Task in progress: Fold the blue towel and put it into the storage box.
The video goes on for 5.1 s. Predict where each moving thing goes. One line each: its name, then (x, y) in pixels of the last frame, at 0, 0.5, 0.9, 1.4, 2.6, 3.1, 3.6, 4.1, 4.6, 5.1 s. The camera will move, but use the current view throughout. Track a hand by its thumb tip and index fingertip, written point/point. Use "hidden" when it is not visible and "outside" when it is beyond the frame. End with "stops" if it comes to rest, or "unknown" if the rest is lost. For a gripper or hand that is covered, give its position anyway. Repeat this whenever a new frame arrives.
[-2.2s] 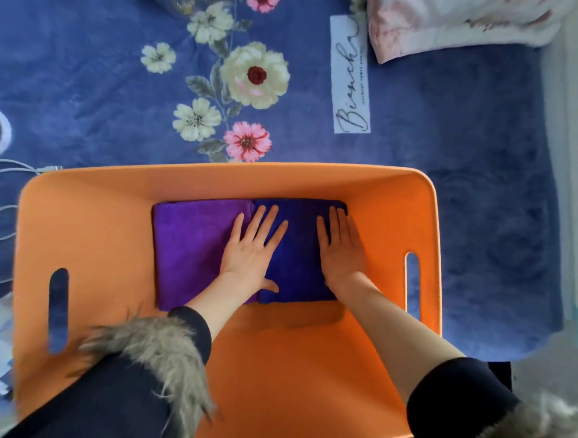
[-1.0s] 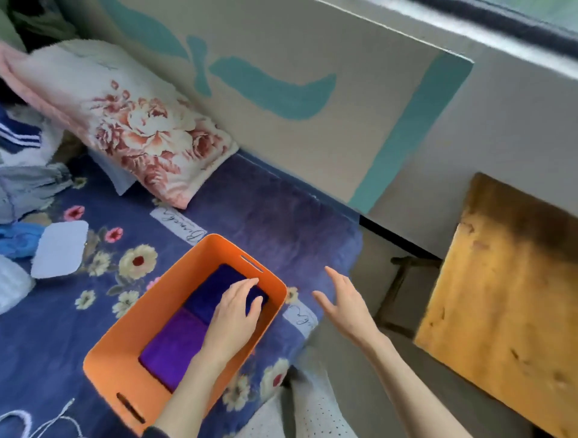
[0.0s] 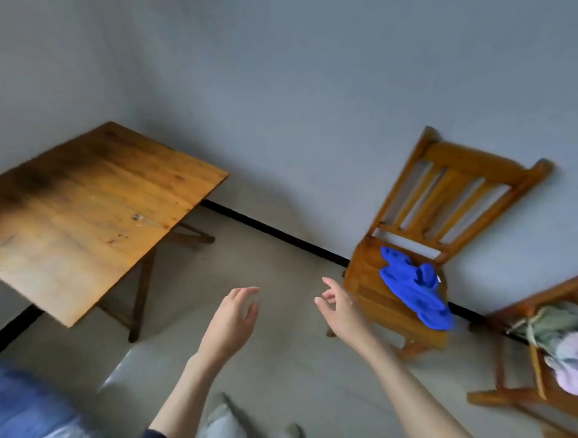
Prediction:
blue towel with white tag: (414, 287) (414, 287) (414, 287) (410, 283) (424, 272) (422, 245) (337, 208) (220, 257) (164, 218) (129, 206)
left hand: (255, 303)/(257, 288) (371, 281)/(372, 277) (393, 256)/(393, 256) (417, 277)/(420, 275) (437, 277)/(430, 275) (417, 225)/(413, 221) (318, 210)/(319, 209) (152, 234)/(151, 233) (101, 232)/(84, 238) (28, 207)/(31, 209)
right hand: (315, 297)/(321, 277) (420, 297)/(424, 287) (436, 276)/(438, 275) (446, 293)/(442, 293) (442, 288)/(448, 291) (441, 219)/(450, 220) (375, 185)/(378, 188) (262, 169)/(253, 170) (198, 141)/(193, 145) (152, 132)/(160, 136)

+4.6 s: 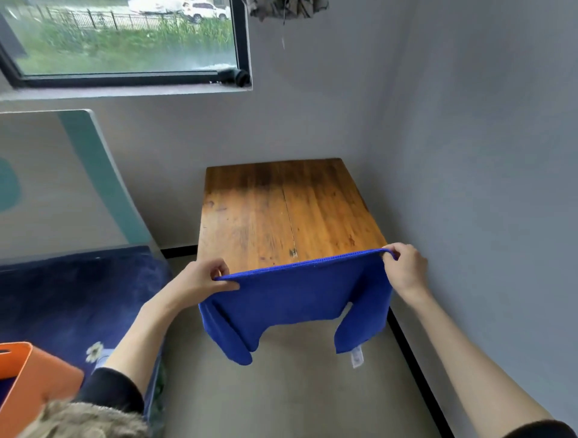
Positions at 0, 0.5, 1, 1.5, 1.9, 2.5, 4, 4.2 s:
blue towel with white tag: (298, 296) (289, 242) (290, 228) (295, 216) (292, 221) (271, 219) stops
left hand: (238, 284)/(222, 282) (232, 212)/(233, 214) (242, 192)/(241, 195) (246, 202)/(245, 199) (228, 228)/(223, 227) (202, 203)/(200, 199) (225, 216)/(220, 206) (225, 215)/(220, 203)
right hand: (390, 253)/(381, 252) (357, 203)/(361, 211) (344, 185)/(347, 188) (323, 186)/(325, 182) (280, 220)/(282, 212) (267, 229)/(274, 215) (245, 235)/(255, 213) (246, 236)/(255, 213)

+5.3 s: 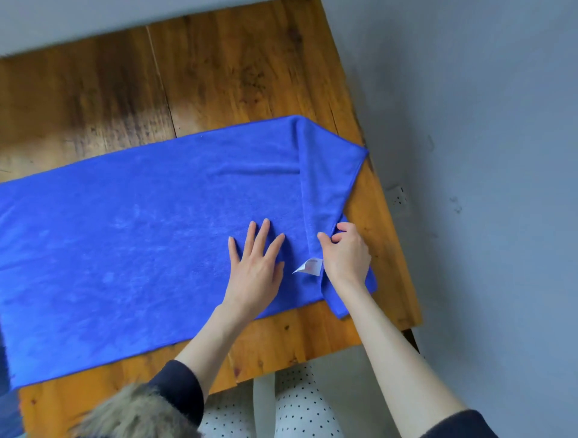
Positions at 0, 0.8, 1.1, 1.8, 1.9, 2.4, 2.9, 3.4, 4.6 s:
blue towel with white tag: (190, 242) (194, 237) (177, 238) (48, 280) (25, 286) (70, 269) (106, 261) (178, 241) (203, 258)
left hand: (277, 258)/(280, 232) (308, 270)/(314, 263) (292, 261)/(297, 259) (21, 295)/(45, 306) outside/(15, 316) outside (78, 311)/(61, 284) (143, 243)/(138, 227) (102, 229)/(102, 196)
right hand: (322, 231)/(331, 233) (345, 167)/(360, 178) (327, 161)/(334, 171) (41, 153)/(48, 157) outside (6, 212)/(24, 206) (147, 232)/(146, 196) (236, 258)/(249, 227) (246, 163)/(252, 140)

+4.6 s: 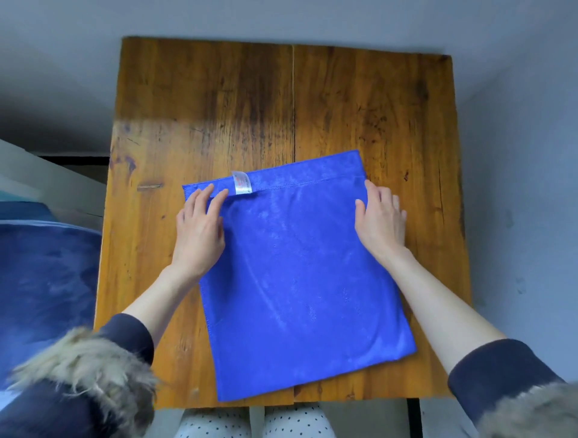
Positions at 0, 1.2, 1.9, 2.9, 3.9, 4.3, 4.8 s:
blue towel with white tag: (296, 275) (296, 273) (297, 269) (218, 77) (195, 141) (204, 42) (267, 300)
left hand: (212, 222)/(220, 192) (184, 183)/(186, 184) (192, 185)/(190, 187) outside outside outside (143, 328)/(153, 340)
right hand: (359, 200)/(368, 179) (353, 150)/(350, 150) (345, 156)/(346, 155) (521, 5)/outside unknown

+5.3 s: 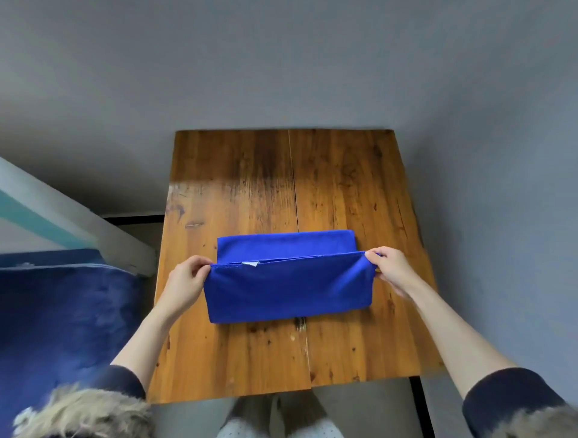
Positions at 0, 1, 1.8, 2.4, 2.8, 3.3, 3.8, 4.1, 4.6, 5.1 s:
blue towel with white tag: (291, 278) (287, 274) (286, 271) (289, 270) (292, 270) (266, 257) (270, 255) (280, 252) (303, 259) (303, 259)
left hand: (208, 265)/(215, 265) (219, 237)/(221, 235) (252, 272)/(251, 252) (211, 276)/(206, 271) (219, 278)/(215, 278) (196, 244)/(195, 246) (207, 243)/(212, 241) (248, 242)/(253, 241) (328, 262)/(328, 260) (304, 273)/(296, 253)
right hand: (367, 254)/(362, 256) (351, 230)/(347, 227) (332, 253)/(337, 237) (292, 285)/(298, 265) (272, 297)/(278, 274) (250, 267)/(259, 241) (249, 268)/(260, 241) (306, 257)/(305, 246) (345, 277)/(337, 273) (328, 239)/(329, 242)

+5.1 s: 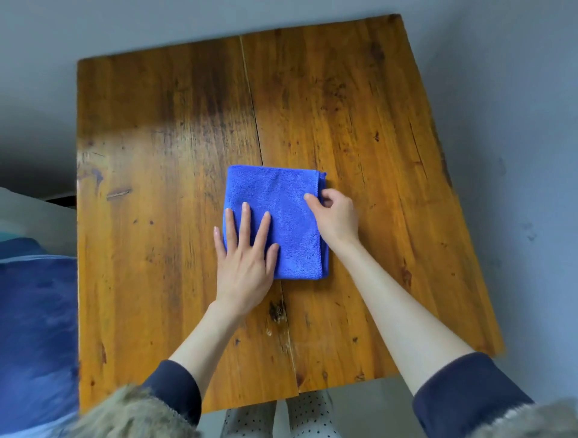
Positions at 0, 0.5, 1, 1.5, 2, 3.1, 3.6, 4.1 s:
blue towel with white tag: (275, 223) (279, 221) (279, 221) (279, 221) (279, 221) (275, 232) (241, 278) outside
left hand: (275, 244)/(264, 216) (293, 253)/(287, 227) (262, 209)/(266, 184) (275, 211)/(276, 183) (253, 266)/(257, 238) (239, 226)/(234, 213) (188, 298)/(184, 267) outside
right hand: (307, 191)/(311, 195) (322, 187)/(322, 190) (295, 222)/(302, 193) (295, 210)/(311, 177) (293, 265)/(301, 234) (313, 227)/(314, 231) (289, 258)/(287, 239) outside

